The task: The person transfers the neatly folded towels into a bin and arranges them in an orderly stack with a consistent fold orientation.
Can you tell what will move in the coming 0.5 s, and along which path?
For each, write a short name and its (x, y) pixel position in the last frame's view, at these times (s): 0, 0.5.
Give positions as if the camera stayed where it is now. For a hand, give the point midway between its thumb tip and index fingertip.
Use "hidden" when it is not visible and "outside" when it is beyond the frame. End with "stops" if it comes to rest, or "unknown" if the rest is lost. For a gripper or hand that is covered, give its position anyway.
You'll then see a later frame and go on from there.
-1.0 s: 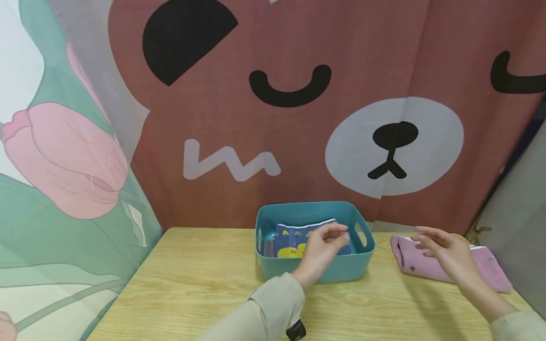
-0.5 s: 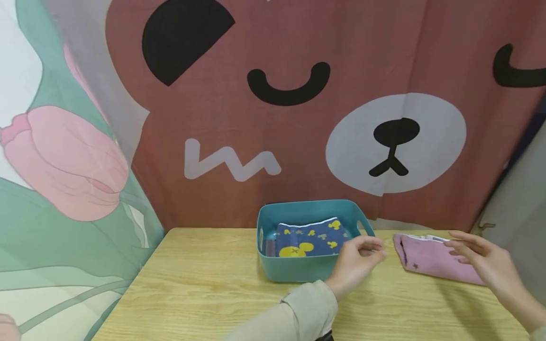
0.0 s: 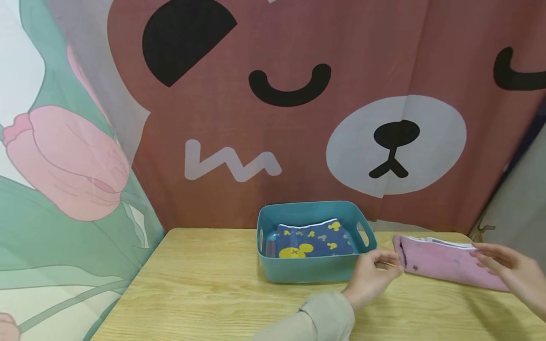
left hand: (407, 265) (421, 278)
right hand: (478, 253) (508, 263)

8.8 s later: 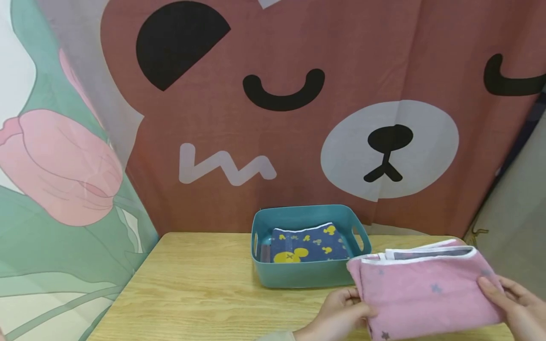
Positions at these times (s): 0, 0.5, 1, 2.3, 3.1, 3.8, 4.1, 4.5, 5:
folded pink towel with stars: (427, 292) (405, 298) (375, 300) (330, 302) (328, 296) (329, 280) (324, 268) (322, 259) (321, 251)
left hand: (379, 305) (354, 315) (324, 320) (282, 318) (277, 304) (277, 285) (274, 274) (273, 265) (274, 259)

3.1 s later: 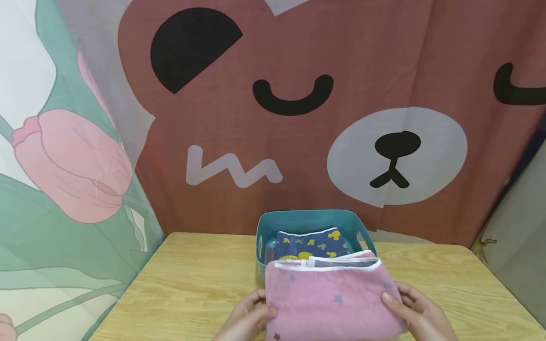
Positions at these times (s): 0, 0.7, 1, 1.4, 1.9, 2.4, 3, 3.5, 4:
folded pink towel with stars: (333, 300) (334, 284) (329, 272) (328, 262) (326, 255) (324, 246) (317, 236) stops
left hand: (281, 306) (281, 288) (279, 276) (278, 267) (279, 261) (279, 251) (275, 239) stops
right hand: (385, 288) (386, 272) (381, 264) (376, 252) (375, 246) (370, 239) (360, 228) stops

